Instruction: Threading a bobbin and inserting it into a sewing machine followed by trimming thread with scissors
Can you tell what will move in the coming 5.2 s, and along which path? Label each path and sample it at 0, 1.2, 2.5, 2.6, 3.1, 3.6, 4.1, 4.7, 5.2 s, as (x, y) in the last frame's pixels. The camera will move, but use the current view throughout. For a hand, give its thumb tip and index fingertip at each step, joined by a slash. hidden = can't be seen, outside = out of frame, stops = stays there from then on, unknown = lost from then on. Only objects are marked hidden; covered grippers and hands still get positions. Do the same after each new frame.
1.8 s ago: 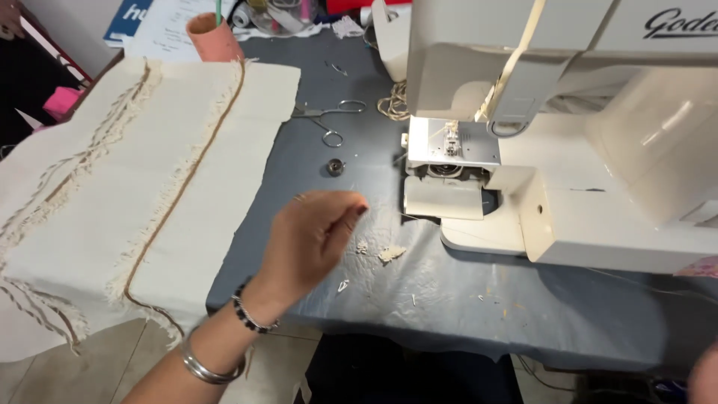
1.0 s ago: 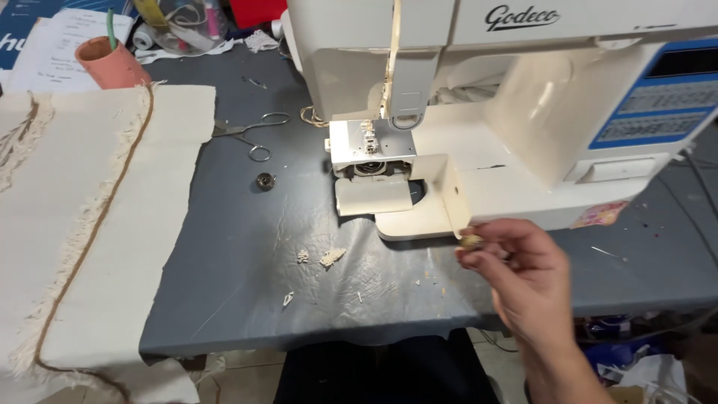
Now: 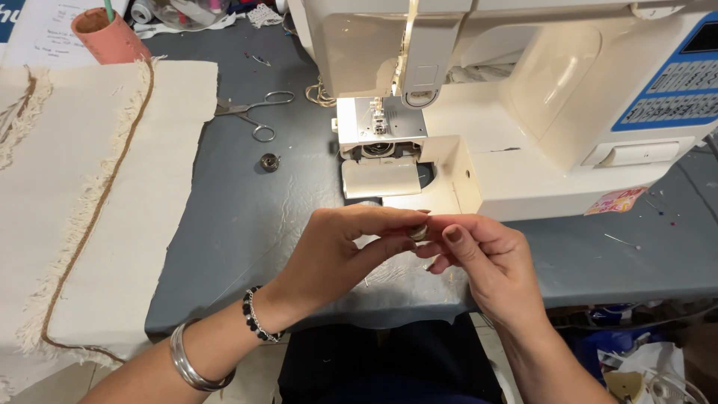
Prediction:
small metal bobbin with pale thread: (418, 232) (329, 245) (36, 185) (40, 174) (105, 175) (158, 176) (202, 177) (261, 232) hidden
silver metal scissors: (239, 110) (239, 110) (252, 114) (253, 112) (207, 125) (263, 199) (289, 188) (285, 181) (240, 110)
left hand: (411, 242)/(425, 218) (322, 259)/(320, 241) (10, 197)/(1, 176) (17, 186)/(17, 172) (85, 189)/(75, 158) (151, 191)/(162, 154) (202, 190)/(216, 154) (213, 171)/(216, 147) (319, 250)/(320, 211)
right hand: (448, 231)/(427, 223) (479, 247)/(475, 252) (284, 129)/(269, 105) (287, 127)/(273, 107) (265, 195)/(289, 123) (319, 270)/(350, 211) (341, 243)/(366, 196) (301, 227)/(348, 189) (296, 132)/(303, 117)

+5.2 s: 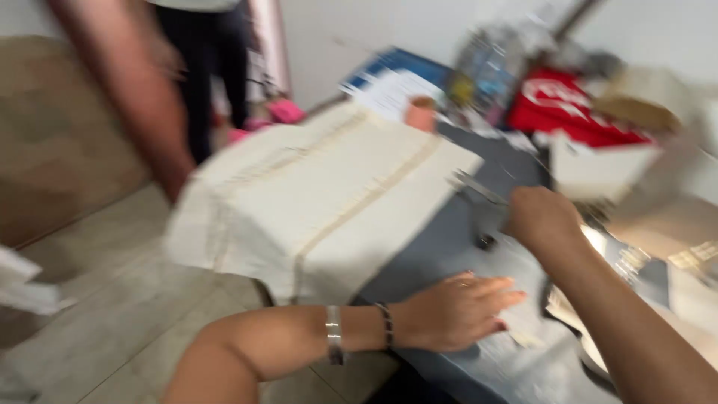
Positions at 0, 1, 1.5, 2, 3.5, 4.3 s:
left hand: (502, 326)/(520, 298) (466, 265)/(476, 240) (489, 271)/(502, 250) outside outside (441, 199)/(423, 206)
right hand: (513, 229)/(522, 221) outside unknown

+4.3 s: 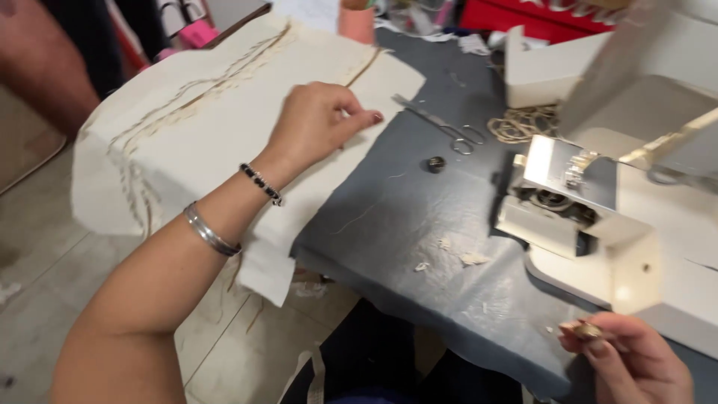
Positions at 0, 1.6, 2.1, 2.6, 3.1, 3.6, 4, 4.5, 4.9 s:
small metal bobbin with pale thread: (588, 331) (570, 327) (538, 303) (501, 274) (457, 240) (442, 235) (417, 226) (432, 215) (470, 227)
left hand: (382, 122)/(362, 133) (105, 230)/(189, 103) (547, 344)/(549, 335) (501, 254)/(513, 246) (458, 239)/(474, 231) (440, 235)/(461, 223) (423, 233)/(432, 216) (428, 220)/(445, 206) (466, 247)/(485, 223)
right hand: (594, 339)/(592, 319) (573, 339)/(570, 325) (524, 342)/(531, 342) (568, 234)/(537, 193) (541, 259)/(513, 242) (520, 308)/(495, 289) (490, 251)/(500, 248) (496, 241)/(504, 233) (536, 222)/(543, 220)

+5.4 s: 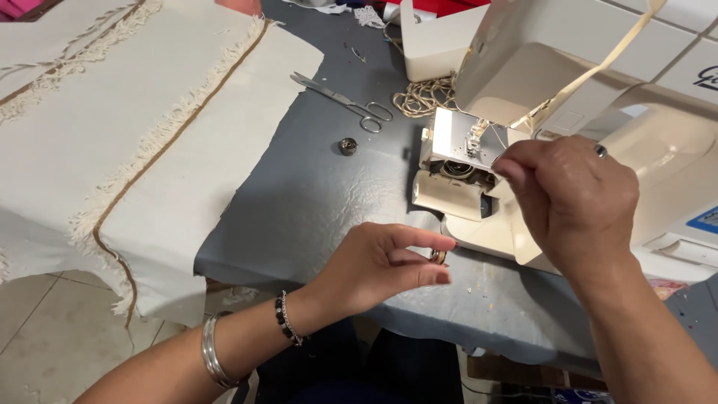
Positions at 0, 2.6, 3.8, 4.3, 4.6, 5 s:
small metal bobbin with pale thread: (439, 256) (368, 233) (404, 226) (409, 227) stops
left hand: (444, 277)/(454, 250) (363, 247)/(376, 228) (403, 229)/(414, 214) (399, 227)/(416, 218) (408, 249)/(419, 216) (412, 258)/(419, 214)
right hand: (506, 157)/(510, 161) (694, 369)/(660, 365) (449, 235)/(432, 226) (454, 249)/(441, 243) (434, 241)/(424, 235) (434, 243)/(428, 241)

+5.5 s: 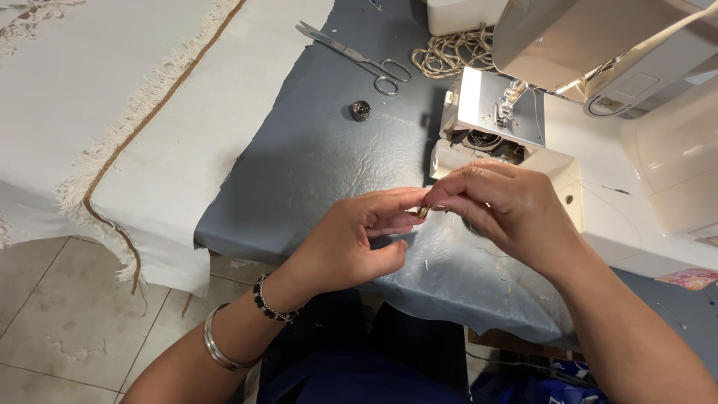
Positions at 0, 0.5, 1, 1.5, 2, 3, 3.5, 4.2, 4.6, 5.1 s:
small metal bobbin with pale thread: (424, 210) (419, 216) (422, 216) (419, 212) (409, 195) (423, 211) (412, 203) (426, 215) (418, 207) (429, 219)
left hand: (402, 247)/(429, 195) (418, 227)/(428, 202) (417, 229)/(418, 203) (414, 224)/(420, 202) (403, 206)/(409, 186) (415, 221)/(396, 211) (410, 214)/(391, 201) (421, 228)/(400, 212) (413, 219)/(384, 212) (425, 227)/(398, 212)
right hand: (437, 206)/(432, 201) (437, 212)/(432, 206) (434, 209)/(433, 198) (438, 203)/(429, 195) (423, 217)/(417, 205) (434, 197)/(435, 187) (421, 224)/(421, 219) (437, 202)/(438, 198) (428, 209)/(429, 208) (445, 215)/(441, 210)

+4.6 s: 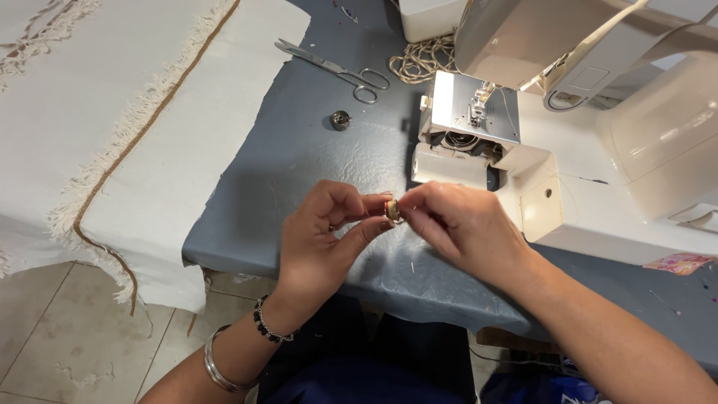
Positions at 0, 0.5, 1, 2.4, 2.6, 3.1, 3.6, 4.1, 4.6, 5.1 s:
small metal bobbin with pale thread: (393, 210) (403, 222) (395, 213) (403, 219) (409, 230) (393, 216) (402, 221) (399, 221) (416, 184) (413, 220)
left hand: (389, 223)/(359, 217) (401, 230)/(373, 216) (391, 219)/(360, 220) (402, 228)/(368, 213) (407, 242)/(376, 219) (391, 224)/(357, 222) (397, 227)/(397, 214) (392, 233)/(354, 222) (410, 197)/(380, 187) (409, 237)/(391, 220)
right hand: (405, 212)/(406, 210) (422, 217)/(419, 212) (414, 225)/(410, 221) (432, 231)/(428, 217) (432, 221)/(430, 209) (406, 240)/(400, 231) (414, 227)/(413, 220) (416, 206)/(413, 198) (417, 207)/(423, 202) (444, 219)/(426, 214)

